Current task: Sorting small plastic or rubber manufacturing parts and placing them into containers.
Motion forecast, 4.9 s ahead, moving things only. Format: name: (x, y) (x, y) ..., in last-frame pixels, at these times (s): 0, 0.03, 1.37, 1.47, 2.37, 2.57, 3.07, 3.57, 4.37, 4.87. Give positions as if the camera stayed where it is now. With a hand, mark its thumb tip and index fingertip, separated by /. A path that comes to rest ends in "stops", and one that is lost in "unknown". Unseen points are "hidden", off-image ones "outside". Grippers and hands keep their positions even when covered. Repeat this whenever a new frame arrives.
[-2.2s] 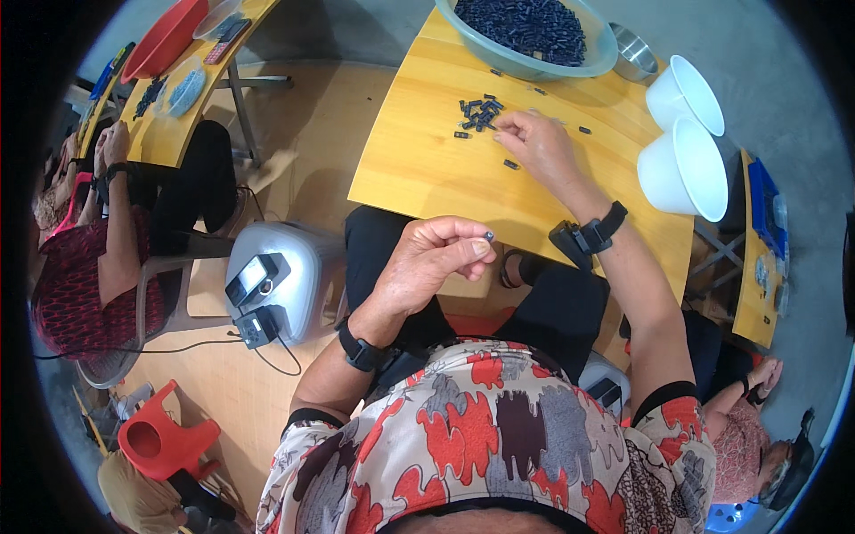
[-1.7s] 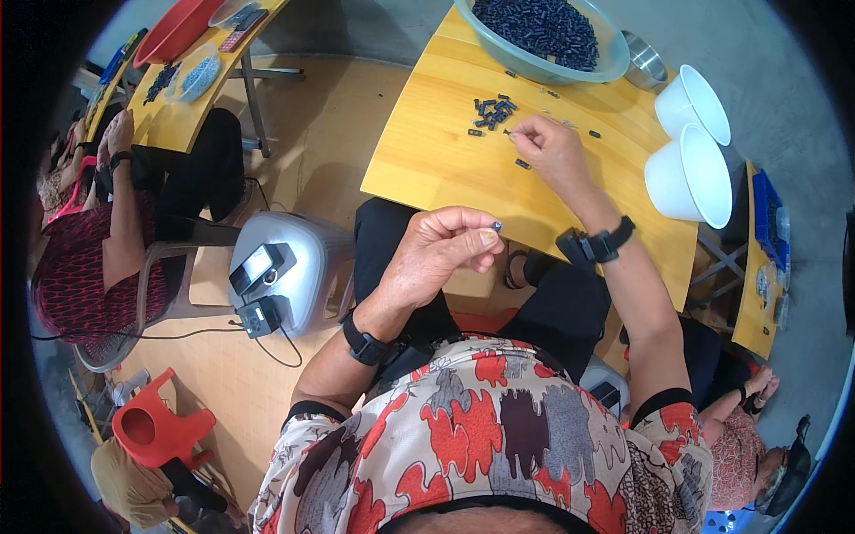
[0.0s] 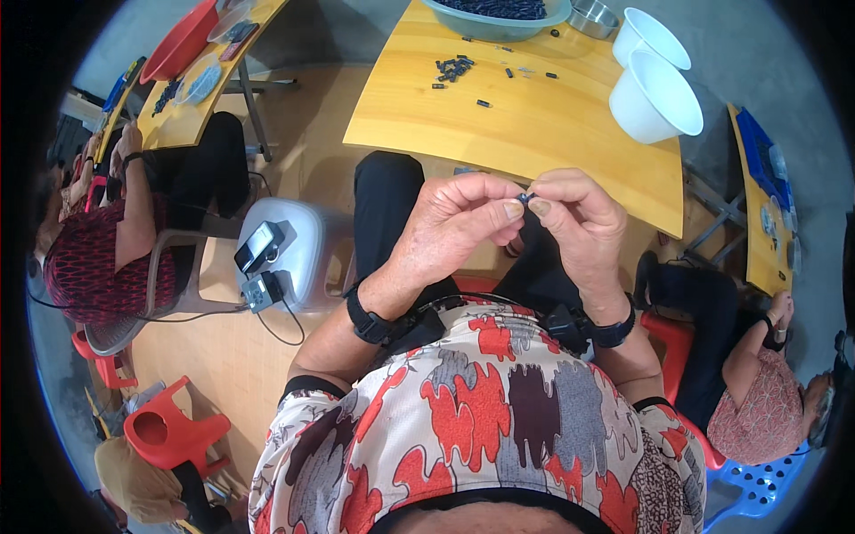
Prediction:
dark cylindrical plastic housing: (523, 199) (524, 200) (535, 206) (536, 207) (529, 197) (529, 190) (534, 190) (534, 190) (532, 178) (537, 188)
thin dark insert pin: (529, 196) (531, 198) (547, 198) (555, 194) (537, 189) (537, 183) (541, 184) hidden hidden hidden
right hand: (535, 204)/(537, 191) (536, 206)/(539, 193) (552, 207)/(556, 197) (557, 207)/(560, 194) (542, 198)/(548, 191) (538, 198)/(543, 189) (521, 217)/(545, 182) (525, 205)/(544, 182) (524, 196)/(538, 167) (526, 200)/(542, 181)

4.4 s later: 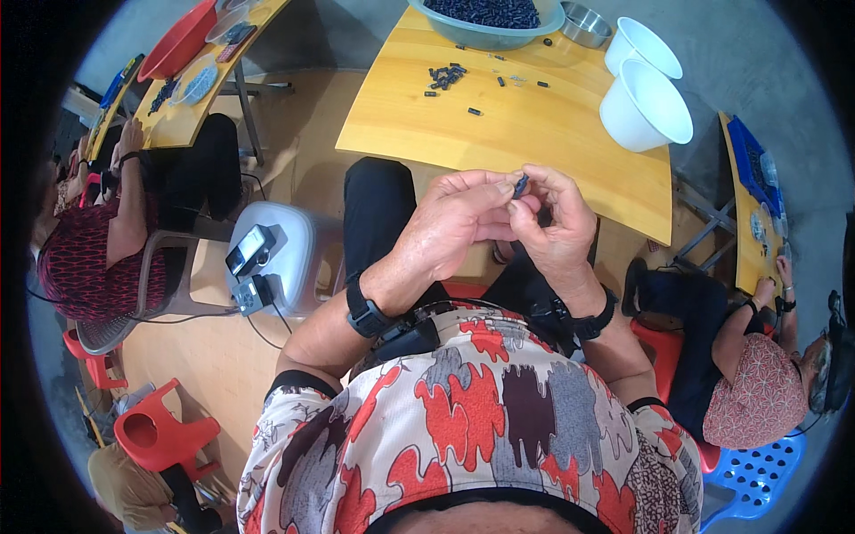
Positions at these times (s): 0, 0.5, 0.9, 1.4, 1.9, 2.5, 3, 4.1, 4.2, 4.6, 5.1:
dark cylindrical plastic housing: (520, 186) (524, 196) (545, 173) (567, 148) hidden hidden hidden hidden hidden hidden hidden
dark cylindrical plastic housing: (501, 81) (501, 81) (501, 81) (501, 81) (501, 81) (495, 83) (480, 105) (469, 166) (468, 167) (466, 165) (468, 158)
left hand: (505, 186)/(524, 192) (516, 198)/(529, 211) (509, 200)/(523, 214) (495, 179)/(512, 186) (464, 172)/(480, 175) (448, 169)/(462, 171) (450, 154)/(460, 148) (467, 181)/(473, 186) (463, 182)/(469, 188) (462, 182)/(469, 184) (463, 177)/(472, 177)
right hand: (512, 203)/(526, 175) (514, 207)/(530, 188) (506, 207)/(518, 189) (560, 162)/(571, 142) (633, 96)/(635, 77) (502, 90)/(507, 88) (489, 117)/(485, 118) (488, 161)/(482, 151) (510, 119)/(509, 113) (528, 87)/(526, 82) (529, 99)/(528, 97)

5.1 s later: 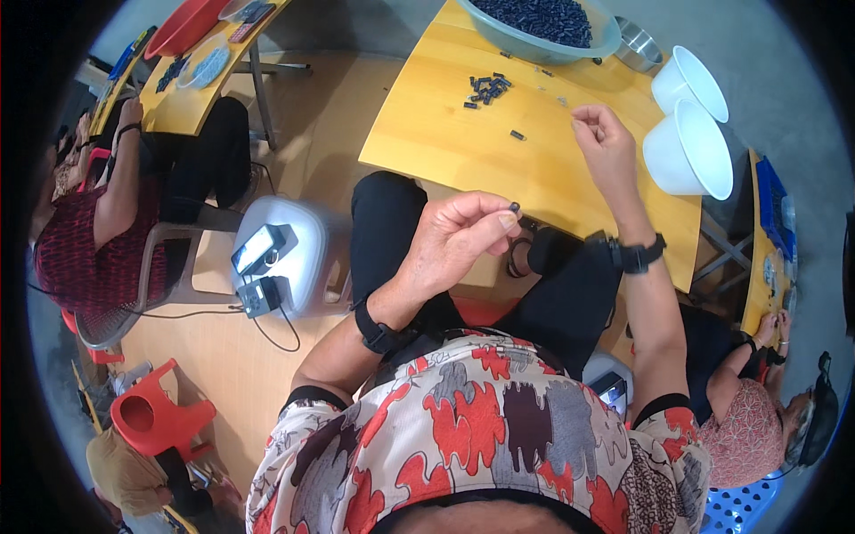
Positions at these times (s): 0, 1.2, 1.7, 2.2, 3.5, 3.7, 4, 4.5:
dark cylindrical plastic housing: (514, 207) (561, 296) (558, 288) (551, 273) (499, 202) (499, 196) (504, 201) (557, 248)
tiny metal clip: (573, 116) (564, 278) (560, 273) (552, 262) hidden hidden hidden hidden
left hand: (503, 220)/(512, 220) (546, 290)/(552, 282) (544, 287)/(552, 276) (536, 275)/(546, 265) (493, 220)/(502, 219) (493, 216)/(503, 215) (497, 219)/(505, 216) (536, 250)/(547, 247)
right hand: (574, 128)/(573, 124) (568, 277)/(565, 266) (560, 276)/(558, 256) (554, 266)/(561, 256) (537, 96)/(538, 88) (534, 98)/(538, 94) (535, 119)/(531, 116) (591, 214)/(581, 200)

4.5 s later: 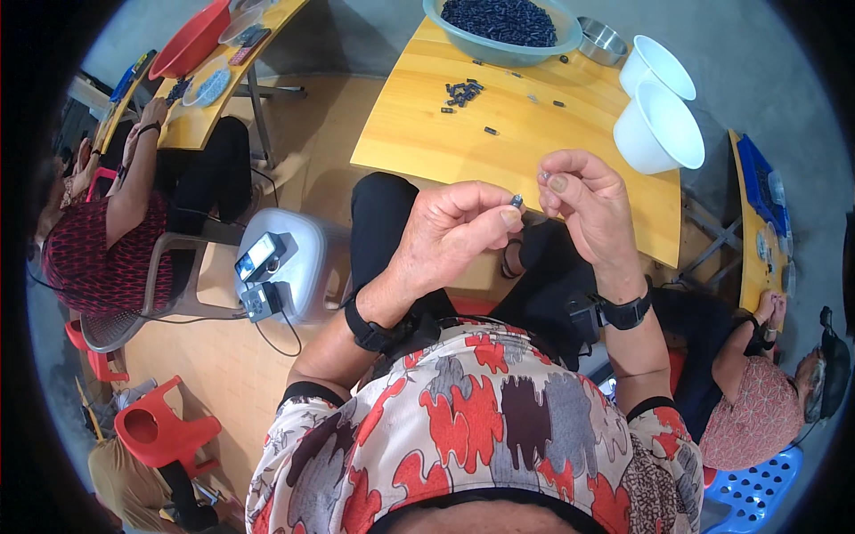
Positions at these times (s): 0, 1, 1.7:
dark cylindrical plastic housing: (517, 202) (500, 210) (473, 204)
left hand: (506, 215)/(516, 212) (491, 226)/(502, 223) (467, 214)/(475, 211)
right hand: (553, 179)/(543, 168) (536, 163)/(535, 160) (486, 148)/(485, 130)

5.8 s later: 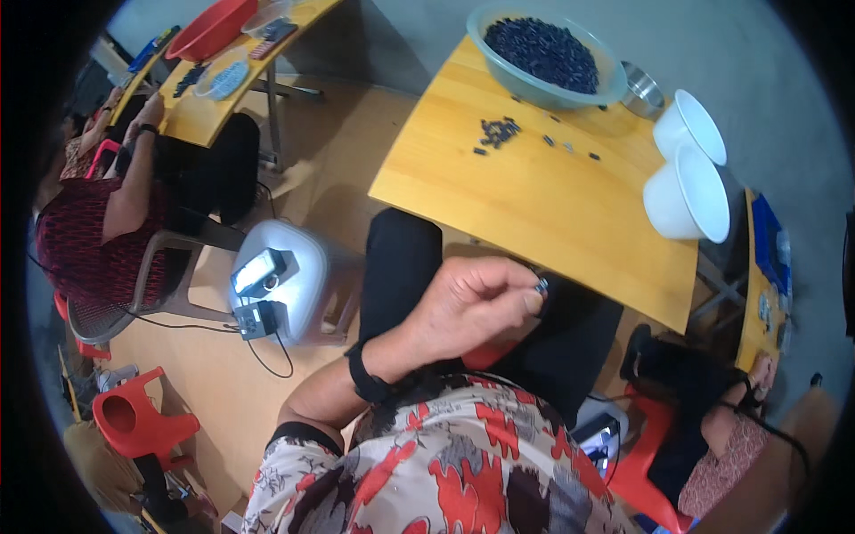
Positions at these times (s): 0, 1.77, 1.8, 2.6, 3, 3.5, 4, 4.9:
dark cylindrical plastic housing: (541, 287) (508, 253) (509, 256) (546, 292) (519, 261) (498, 233) (521, 254) (546, 317)
dark cylindrical plastic housing: (549, 140) (580, 178) (583, 183) (546, 153) (529, 140) stops
thin dark insert pin: (553, 119) (553, 119) (553, 119) (553, 119) (553, 119) (553, 124) (554, 244) (580, 345)
left hand: (526, 312)/(532, 311) (500, 269)/(509, 266) (502, 271)/(510, 268) (535, 305)/(544, 306) (509, 273)/(518, 275) (491, 245)/(498, 246) (512, 269)/(520, 267) (535, 330)/(532, 329)

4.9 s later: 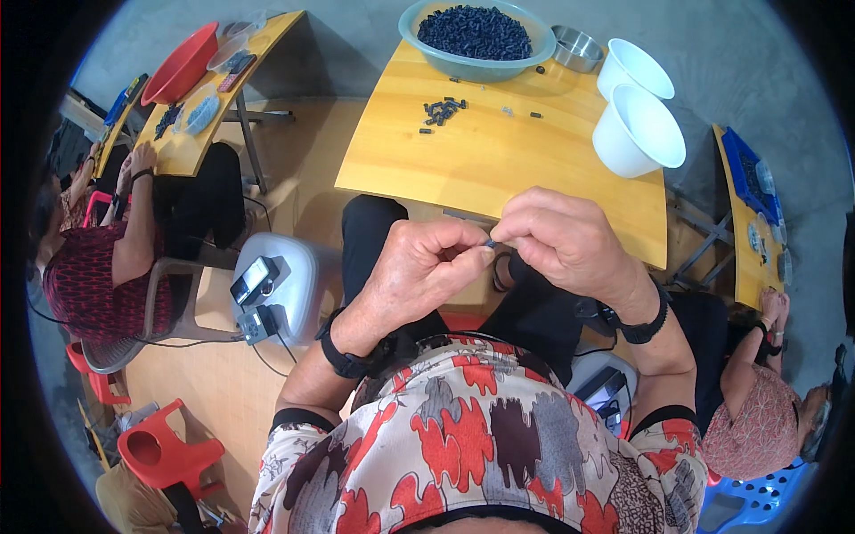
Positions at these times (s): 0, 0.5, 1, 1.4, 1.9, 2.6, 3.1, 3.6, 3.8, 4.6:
thin dark insert pin: (494, 242) (484, 236) (491, 223) (491, 235) (494, 231) hidden hidden hidden hidden hidden
left hand: (481, 257)/(479, 258) (476, 248)/(481, 244) (476, 242)/(485, 236) (481, 253)/(488, 240) (480, 257)/(491, 247) (481, 254)/(492, 252) (481, 247)/(493, 258) (472, 237)/(483, 249) (477, 233)/(490, 240) (445, 203)/(457, 207)
right hand: (517, 243)/(506, 238) (507, 235)/(501, 234) (502, 234)/(501, 216) (504, 243)/(504, 226) (509, 241)/(504, 226) (484, 263)/(495, 230) (479, 251)/(493, 232) (472, 244)/(482, 233) (490, 238)/(499, 222) (553, 127)/(551, 118)

